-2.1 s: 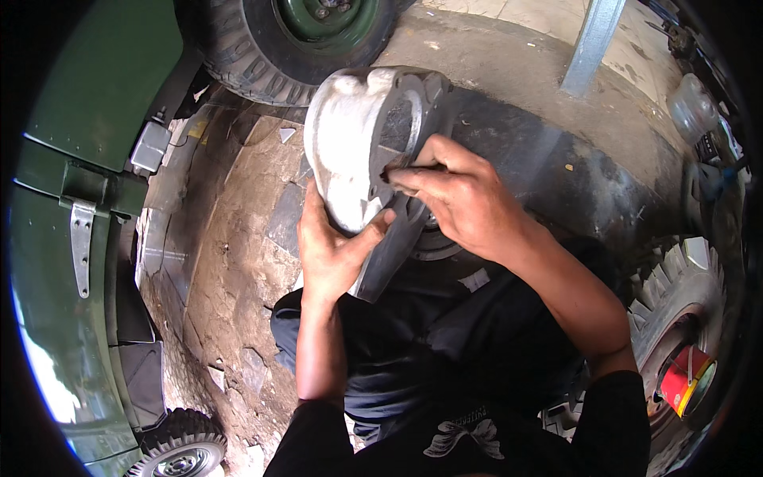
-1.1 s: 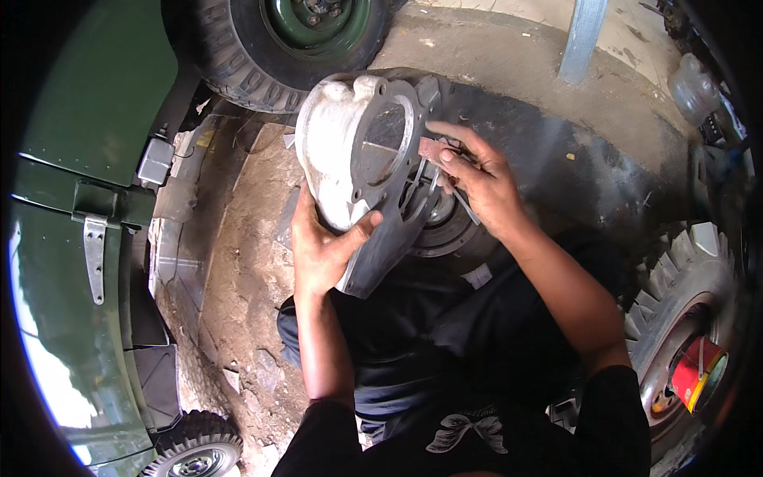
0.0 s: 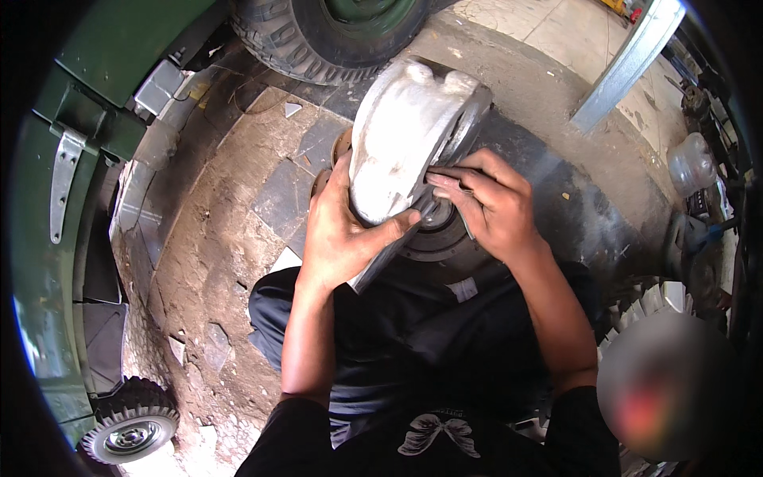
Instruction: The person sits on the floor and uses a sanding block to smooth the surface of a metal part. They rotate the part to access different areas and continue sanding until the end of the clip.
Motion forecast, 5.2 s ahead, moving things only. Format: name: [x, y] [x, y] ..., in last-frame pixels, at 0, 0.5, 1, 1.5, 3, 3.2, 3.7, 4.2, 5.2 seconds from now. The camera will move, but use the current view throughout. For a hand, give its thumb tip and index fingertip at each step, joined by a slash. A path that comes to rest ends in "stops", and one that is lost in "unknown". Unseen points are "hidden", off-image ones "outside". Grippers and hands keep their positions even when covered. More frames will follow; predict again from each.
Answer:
folded reddish sandpaper: [439, 179] [419, 174] [431, 162] [424, 175] [487, 180] [468, 195] [442, 214] [437, 201] [416, 195]
left hand: [409, 218]/[373, 152] [405, 216]/[371, 154] [401, 211]/[370, 155] [399, 209]/[367, 152] [418, 220]/[372, 156] [404, 216]/[339, 135] [386, 210]/[422, 189] [426, 246]/[420, 197] [395, 225]/[397, 208]
right hand: [442, 186]/[433, 171] [427, 186]/[421, 171] [425, 170]/[413, 158] [431, 187]/[421, 169] [490, 175]/[496, 156] [475, 191]/[474, 172] [449, 211]/[445, 204] [446, 183]/[445, 163] [427, 186]/[424, 162]

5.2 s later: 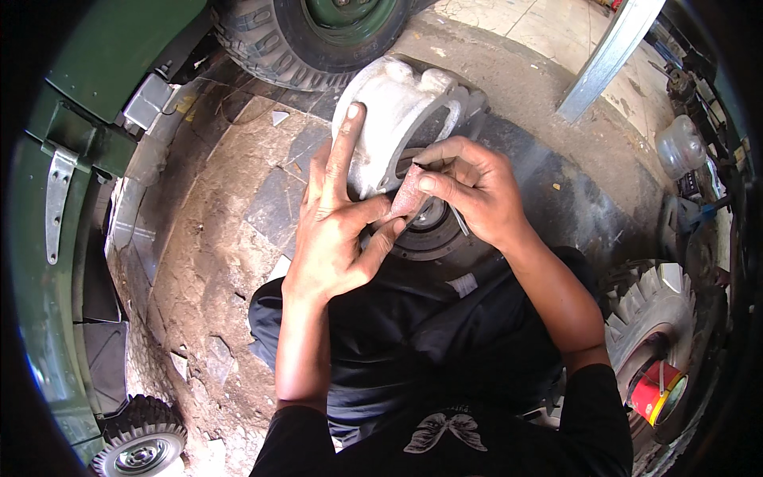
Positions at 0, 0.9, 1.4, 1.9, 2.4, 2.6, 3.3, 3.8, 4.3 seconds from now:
silver cast metal housing: [402, 141] [397, 143] [390, 137] [387, 126] [392, 122] [385, 129] [385, 139] [394, 139] [417, 150]
folded reddish sandpaper: [409, 194] [503, 172] [440, 161] [429, 151] [419, 152] [407, 159] [396, 153] [464, 166] [448, 128]
left hand: [390, 225]/[391, 208] [379, 202]/[409, 173] [380, 189]/[312, 106] [388, 181]/[324, 103] [388, 182]/[322, 102] [383, 182]/[320, 103] [380, 178]/[315, 98] [396, 176]/[337, 93] [425, 174]/[387, 147]
right hand: [419, 185]/[415, 161] [500, 129]/[490, 116] [433, 156]/[426, 141] [427, 158]/[420, 151] [425, 155]/[435, 152] [423, 158]/[435, 159] [409, 155]/[423, 168] [457, 161]/[455, 149] [440, 132]/[453, 122]

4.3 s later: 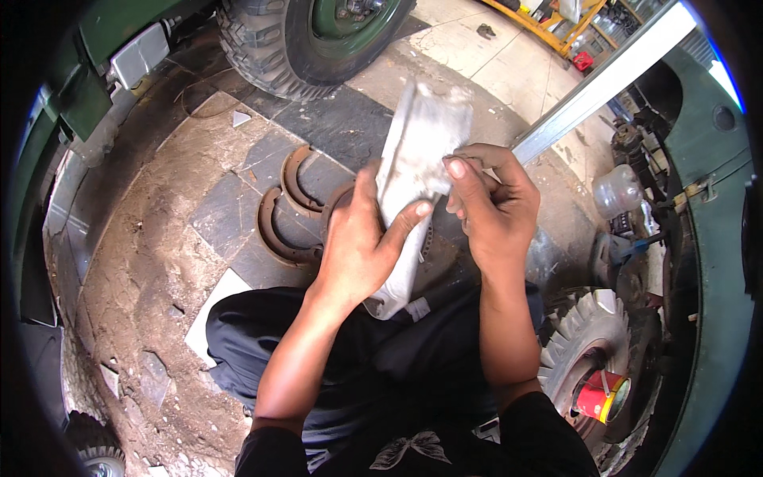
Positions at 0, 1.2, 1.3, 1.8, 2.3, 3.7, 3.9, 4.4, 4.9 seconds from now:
silver cast metal housing: [415, 179] [415, 188] [414, 187] [417, 204] [429, 209] [429, 201] [428, 198] [429, 187] [439, 197]
folded reddish sandpaper: [458, 166] [503, 158] [502, 161] [485, 134] [474, 158] [490, 234] [490, 238] [454, 211] [439, 234]
left hand: [422, 203]/[382, 171] [428, 212]/[403, 187] [426, 212]/[402, 187] [396, 183]/[388, 140] [443, 60]/[469, 104] [407, 59]/[436, 85] [401, 60]/[426, 78] [421, 69]/[430, 80] [423, 78]/[440, 92]
right hand: [453, 168]/[461, 160] [460, 154]/[483, 159] [461, 151]/[483, 157] [457, 128]/[468, 130] [445, 149]/[462, 157] [497, 238]/[498, 239] [484, 237]/[489, 230] [449, 222]/[460, 212] [439, 242]/[447, 224]

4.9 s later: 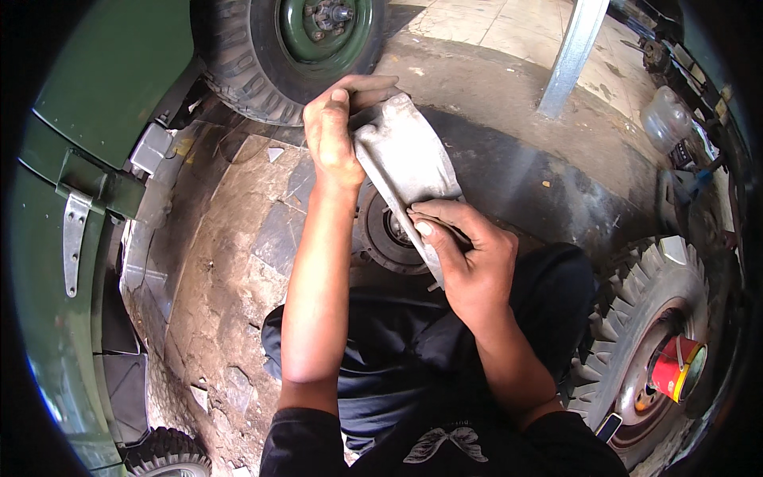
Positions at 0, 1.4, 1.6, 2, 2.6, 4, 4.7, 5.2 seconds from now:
silver cast metal housing: [411, 181] [405, 174] [414, 180] [408, 175] [400, 166] [402, 174] [413, 175] [400, 182]
folded reddish sandpaper: [420, 217] [421, 215] [441, 234] [442, 234] [428, 209] [446, 215] [467, 227] [475, 216]
left hand: [333, 86]/[385, 81] [329, 91]/[372, 78] [332, 89]/[375, 77] [314, 84]/[373, 72] [312, 82]/[357, 64] [319, 87]/[365, 65] [338, 79]/[380, 61] [430, 26]/[423, 74]
right hand: [423, 225]/[423, 206] [419, 218]/[444, 221] [434, 237]/[458, 238] [435, 236]/[464, 246] [427, 218]/[454, 234] [451, 221]/[448, 207] [465, 226]/[463, 213] [467, 212]/[478, 206]

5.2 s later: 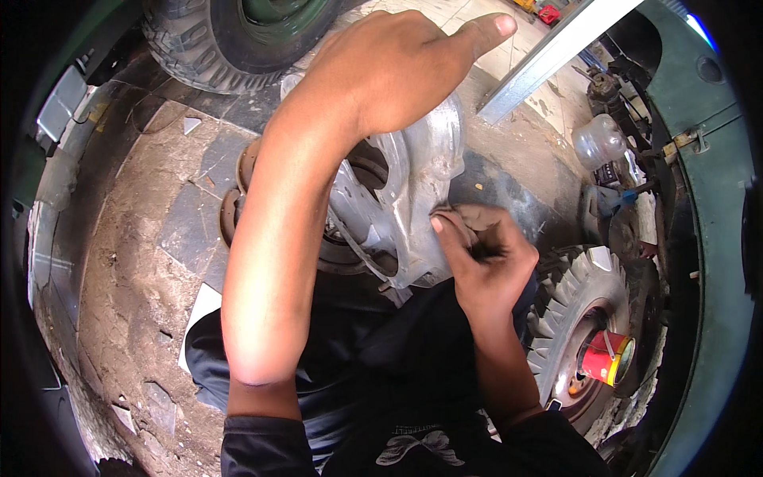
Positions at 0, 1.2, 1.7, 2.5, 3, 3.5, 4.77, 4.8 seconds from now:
silver cast metal housing: [393, 179] [387, 169] [383, 173] [380, 168] [383, 166] [381, 165] [384, 182] [385, 180]
folded reddish sandpaper: [452, 223] [471, 215] [428, 177] [418, 183] [409, 223] [409, 220] [441, 155] [440, 152]
left hand: [510, 21]/[442, 61] [454, 83]/[404, 68] [456, 94]/[404, 78] [433, 76]/[397, 82] [413, 62]/[386, 73] [404, 50]/[380, 78] [440, 66]/[411, 82] [440, 66]/[411, 82]
right hand: [443, 218]/[456, 213] [457, 204]/[468, 197] [432, 183]/[435, 167] [417, 196]/[425, 189] [421, 228]/[427, 221] [408, 233]/[431, 232] [431, 169]/[448, 158] [431, 165]/[448, 153]

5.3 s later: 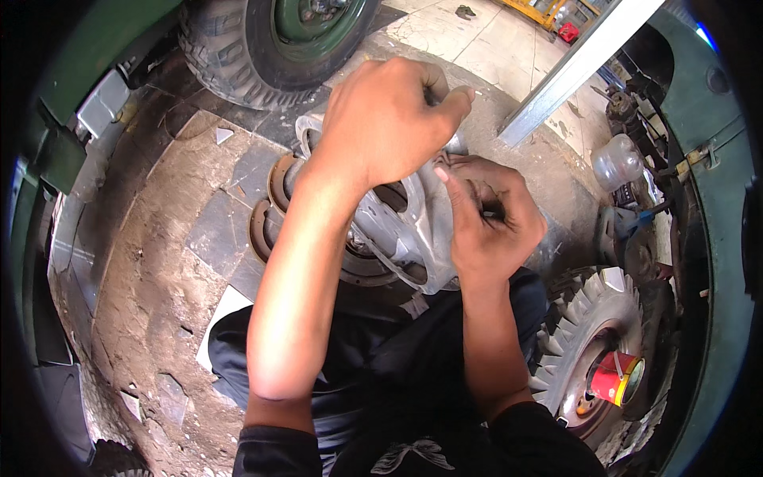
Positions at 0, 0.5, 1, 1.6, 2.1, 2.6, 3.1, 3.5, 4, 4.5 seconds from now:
silver cast metal housing: [399, 197] [405, 189] [400, 185] [410, 203] [406, 204] [415, 206] [400, 209] stops
folded reddish sandpaper: [442, 162] [432, 155] [443, 186] [473, 165] [470, 157] [479, 175] [455, 193] [459, 173] [459, 175] [470, 161]
left hand: [463, 95]/[428, 110] [445, 82]/[409, 100] [379, 82]/[390, 103] [383, 94]/[400, 107] [382, 104]/[397, 108] [390, 115]/[404, 109] [367, 116]/[387, 110] [384, 110]/[400, 105] [377, 111]/[391, 106] [382, 116]/[396, 109]
right hand: [444, 178]/[455, 179] [442, 170]/[444, 169] [438, 200]/[454, 195] [452, 167]/[468, 132] [459, 149]/[462, 133] [441, 104]/[428, 107] [402, 125]/[398, 113] [418, 116]/[419, 102] [420, 103]/[417, 111] [444, 83]/[434, 113]

